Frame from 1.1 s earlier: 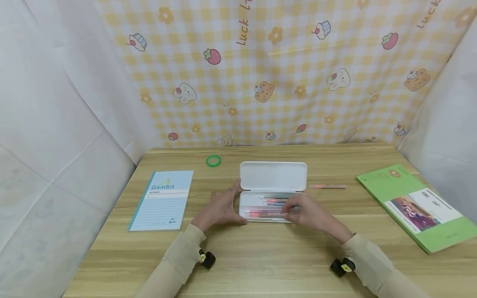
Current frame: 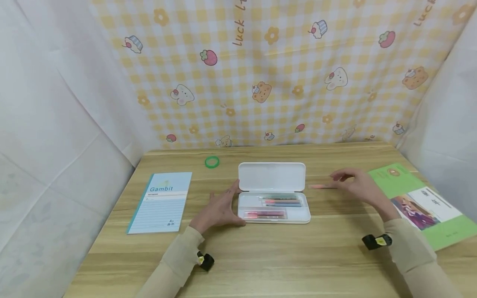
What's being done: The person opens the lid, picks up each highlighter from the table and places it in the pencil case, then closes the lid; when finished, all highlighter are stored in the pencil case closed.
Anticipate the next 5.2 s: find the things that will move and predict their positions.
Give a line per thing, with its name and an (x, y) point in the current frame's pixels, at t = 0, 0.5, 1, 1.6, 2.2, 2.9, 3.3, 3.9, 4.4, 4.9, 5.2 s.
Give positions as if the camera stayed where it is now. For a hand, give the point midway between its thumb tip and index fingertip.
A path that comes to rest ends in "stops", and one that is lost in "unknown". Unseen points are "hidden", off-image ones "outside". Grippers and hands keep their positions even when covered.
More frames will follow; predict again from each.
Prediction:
peach highlighter: (326, 186) (326, 186) (328, 185) (328, 185) (328, 185) (309, 180) (288, 192) (283, 201) stops
right hand: (330, 181) (343, 181) (344, 184) (342, 187) (343, 186) (324, 183) (303, 195) (298, 202) (297, 201) (307, 173) (304, 169)

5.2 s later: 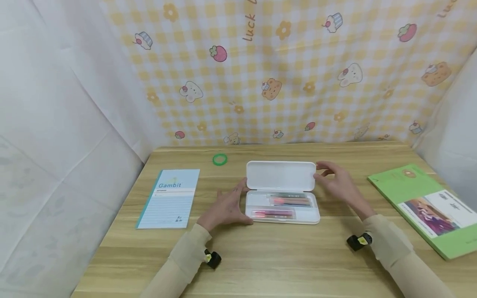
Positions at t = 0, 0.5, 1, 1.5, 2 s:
white pencil case: (282, 192) (282, 193) (282, 204) stops
right hand: (314, 169) (316, 169) (310, 192) (306, 205) (305, 207)

